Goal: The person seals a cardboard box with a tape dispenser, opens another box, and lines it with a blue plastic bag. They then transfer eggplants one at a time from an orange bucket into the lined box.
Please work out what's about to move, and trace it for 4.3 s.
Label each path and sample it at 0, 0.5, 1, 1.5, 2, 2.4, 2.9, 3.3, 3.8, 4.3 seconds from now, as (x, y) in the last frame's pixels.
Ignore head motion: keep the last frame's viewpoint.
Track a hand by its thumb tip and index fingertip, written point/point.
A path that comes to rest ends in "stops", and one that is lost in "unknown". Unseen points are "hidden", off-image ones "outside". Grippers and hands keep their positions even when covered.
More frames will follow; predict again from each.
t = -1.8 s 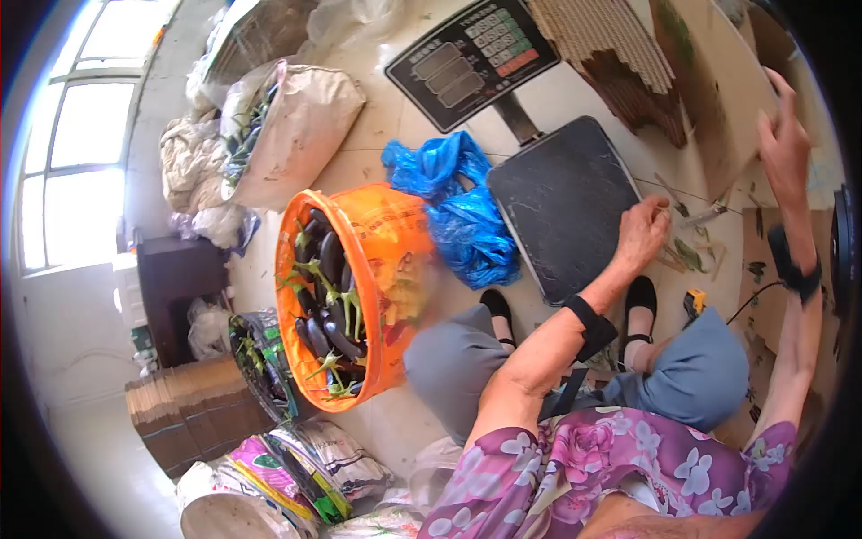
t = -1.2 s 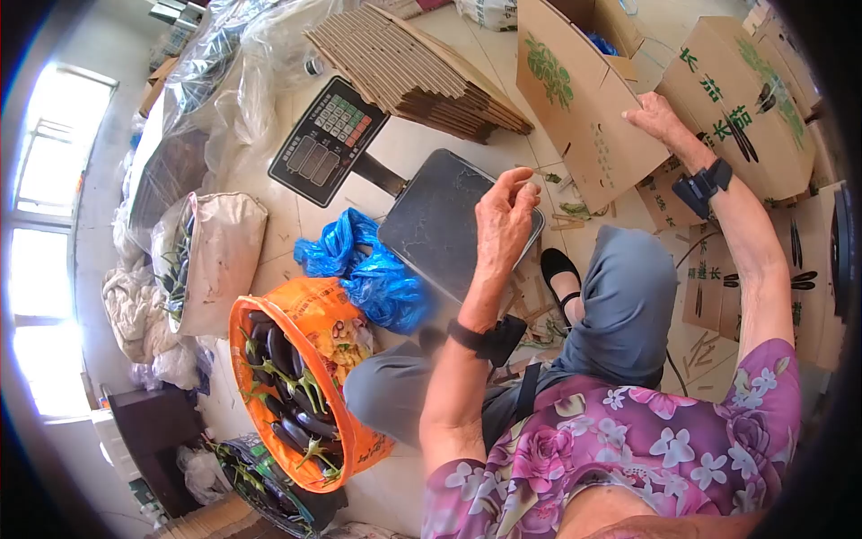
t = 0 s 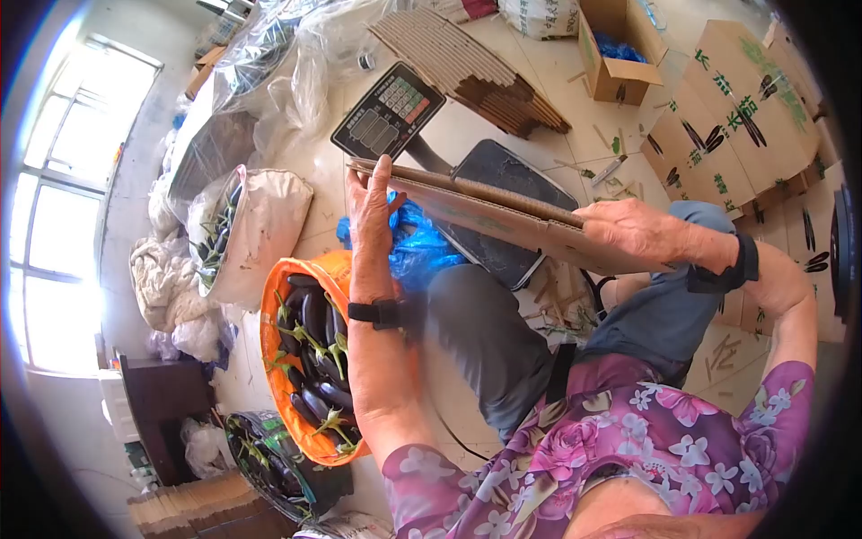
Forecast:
brown cardboard box: (498, 220) (512, 200) (524, 210) (521, 200) (517, 190) (516, 184) (524, 162) (504, 170) (510, 175) (528, 176)
left hand: (386, 157)/(369, 155) (373, 210)/(371, 211) (465, 236)/(443, 248) (468, 220)/(455, 235) (472, 216)/(465, 224) (480, 274)/(467, 230) (468, 232)/(421, 196) (457, 219)/(410, 189) (461, 216)/(415, 189) (449, 268)/(445, 268)
right hand: (588, 235)/(571, 226) (573, 136)/(585, 134) (500, 133)/(512, 127) (550, 127)/(555, 116) (522, 202)/(503, 189) (523, 193)/(512, 188) (634, 193)/(616, 190) (586, 168)/(605, 160) (589, 108)/(602, 104) (623, 150)/(628, 176)

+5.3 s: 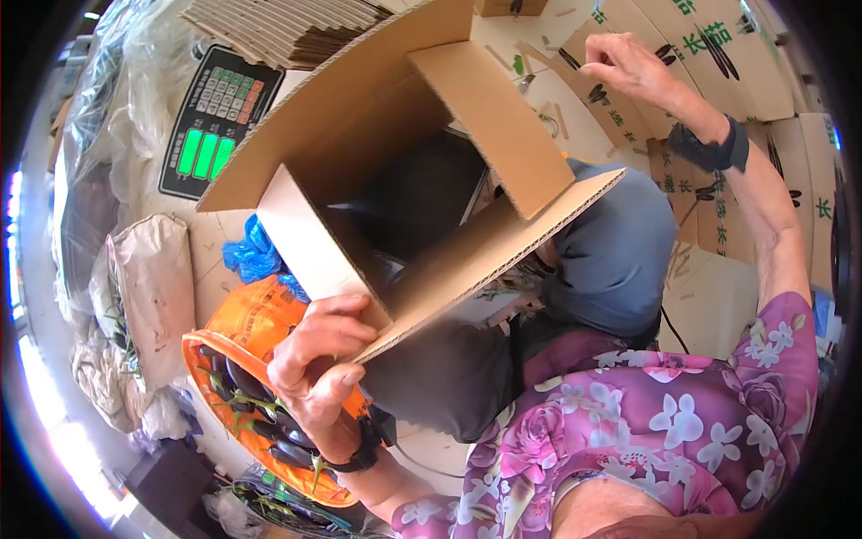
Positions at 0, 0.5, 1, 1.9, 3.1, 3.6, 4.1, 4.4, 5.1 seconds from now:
brown cardboard box: (404, 182) (381, 167) (363, 170) (389, 201) (398, 204) (413, 205) (403, 195) (395, 199) (387, 196)
yellow tape dispenser: (595, 169) (595, 169) (595, 169) (595, 169) (595, 169) (595, 169) (595, 169) (583, 186) (626, 69)
left hand: (365, 376)/(354, 343) (347, 323)/(339, 276) (323, 271)/(254, 255) (291, 238)/(233, 220) (219, 221)/(265, 180) (269, 194)/(274, 182) (265, 198)/(264, 192) stops
right hand: (585, 74)/(590, 73) (463, 86)/(446, 56) (448, 44)/outside (444, 121)/(413, 98) (427, 115)/(426, 62) (430, 124)/(426, 65) (556, 116)/(545, 99) (592, 187)/(587, 175) (646, 89)/(612, 61)

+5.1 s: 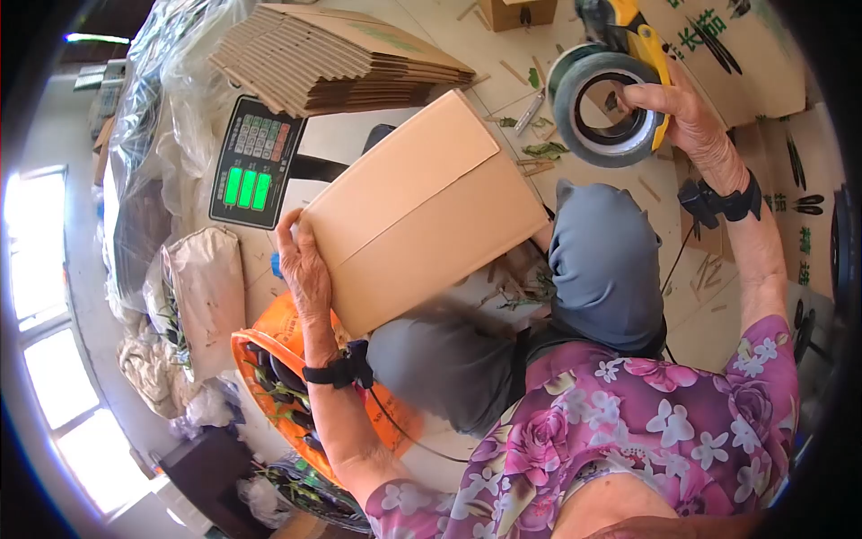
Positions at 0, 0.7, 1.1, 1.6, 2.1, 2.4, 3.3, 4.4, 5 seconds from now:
brown cardboard box: (418, 213) (458, 201) (450, 203) stops
yellow tape dispenser: (613, 84) (362, 203) (373, 197) (381, 196) (370, 203) (372, 205) (370, 202) (438, 149) (381, 181)
left hand: (305, 220)/(306, 215) (291, 228)/(310, 191) (295, 228)/(279, 204) (332, 215)/(362, 204) (342, 217)/(370, 197) (342, 215)/(369, 198) (334, 223)/(368, 194) (344, 202)/(358, 201) (317, 214)/(319, 216)
right hand: (641, 99)/(610, 73) (452, 189)/(406, 129) (463, 187)/(414, 136) (471, 184)/(415, 132) (463, 187)/(404, 141) (461, 189)/(407, 143) (469, 188)/(405, 142) (526, 175)/(475, 81) (482, 180)/(416, 106)

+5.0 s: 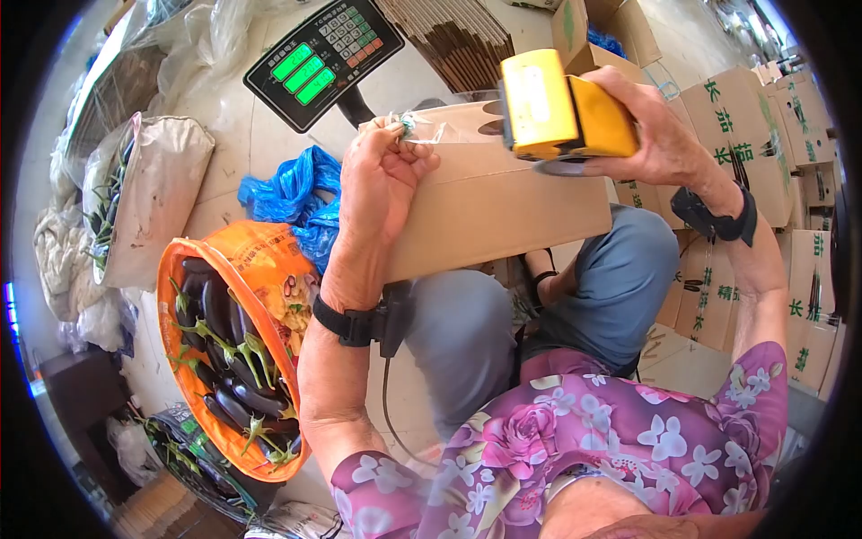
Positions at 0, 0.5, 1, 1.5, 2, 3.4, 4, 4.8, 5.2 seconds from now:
brown cardboard box: (488, 189) (488, 189) (488, 189) (488, 189) (482, 182) (474, 197) (498, 184) (512, 182) (505, 185)
yellow tape dispenser: (566, 116) (534, 116) (464, 152) (453, 166) (447, 160) (467, 162) (643, 167) (605, 189) (595, 204)
left hand: (392, 126)/(396, 128) (285, 184)/(285, 180) (282, 216)/(294, 223) (352, 207)/(351, 217) (381, 229)/(374, 230) (381, 123)/(348, 111) (382, 128)/(349, 109) (361, 127)/(333, 115) (359, 131)/(333, 123)
right hand: (589, 170)/(575, 87) (559, 169)/(545, 90) (518, 178)/(493, 114) (510, 186)/(477, 122) (493, 187)/(473, 126) (527, 179)/(500, 118) (650, 191)/(654, 148) (597, 211)/(604, 170) (604, 227)/(610, 200)

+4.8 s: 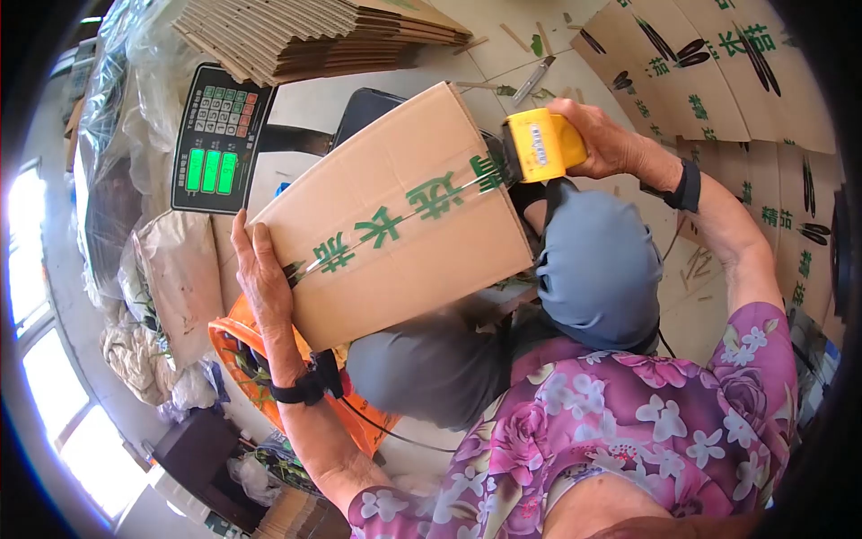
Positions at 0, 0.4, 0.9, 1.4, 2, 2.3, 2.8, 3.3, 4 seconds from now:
brown cardboard box: (393, 218) (390, 220) (412, 217) (433, 201) (393, 218) (392, 246) (416, 233) (411, 260) (432, 222)
yellow tape dispenser: (543, 146) (557, 148) (532, 146) (623, 166) (623, 166) hidden hidden hidden hidden
left hand: (255, 224)/(240, 210) (257, 226)/(246, 214) (256, 231)/(244, 215) (260, 222)/(251, 209) (239, 243)/(258, 239) (236, 291)/(264, 269) (263, 245)/(277, 216) (338, 255)/(337, 229) (348, 248)/(340, 231)
right hand: (554, 165)/(543, 114) (582, 165)/(579, 132) (550, 147)/(536, 125) (555, 119)/(558, 122) (464, 123)/(463, 122) (469, 103)/(451, 110) (457, 334)/(444, 327) (424, 207)/(387, 155) (473, 121)/(485, 99)

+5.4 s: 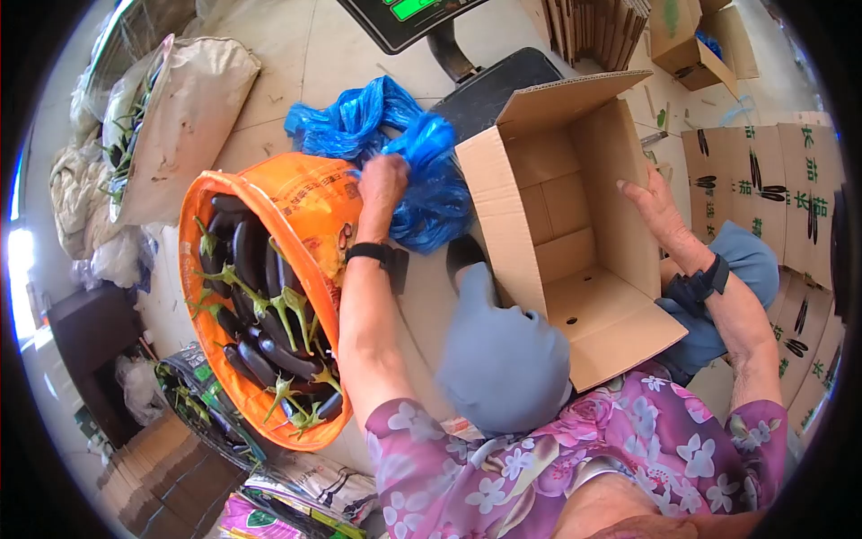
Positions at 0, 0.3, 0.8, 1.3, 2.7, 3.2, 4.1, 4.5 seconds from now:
blue plastic bag: (420, 146) (398, 110) (266, 88) (276, 100) (613, 236) (618, 231) (650, 279) (687, 233)
bundle of blue plastic bags: (384, 162) (384, 162) (384, 162) (384, 162) (411, 254) (396, 177) (412, 308) (425, 398)
left hand: (400, 162)/(395, 164) (348, 135)/(356, 142) (218, 107)/(234, 108) unknown
right hand: (621, 184)/(622, 159) (622, 182)/(635, 157) (625, 169)/(643, 134) (432, 191)/(408, 130) (643, 201)/(634, 207) (643, 202)/(636, 204) (693, 256)/(670, 230) (712, 244)/(695, 215)

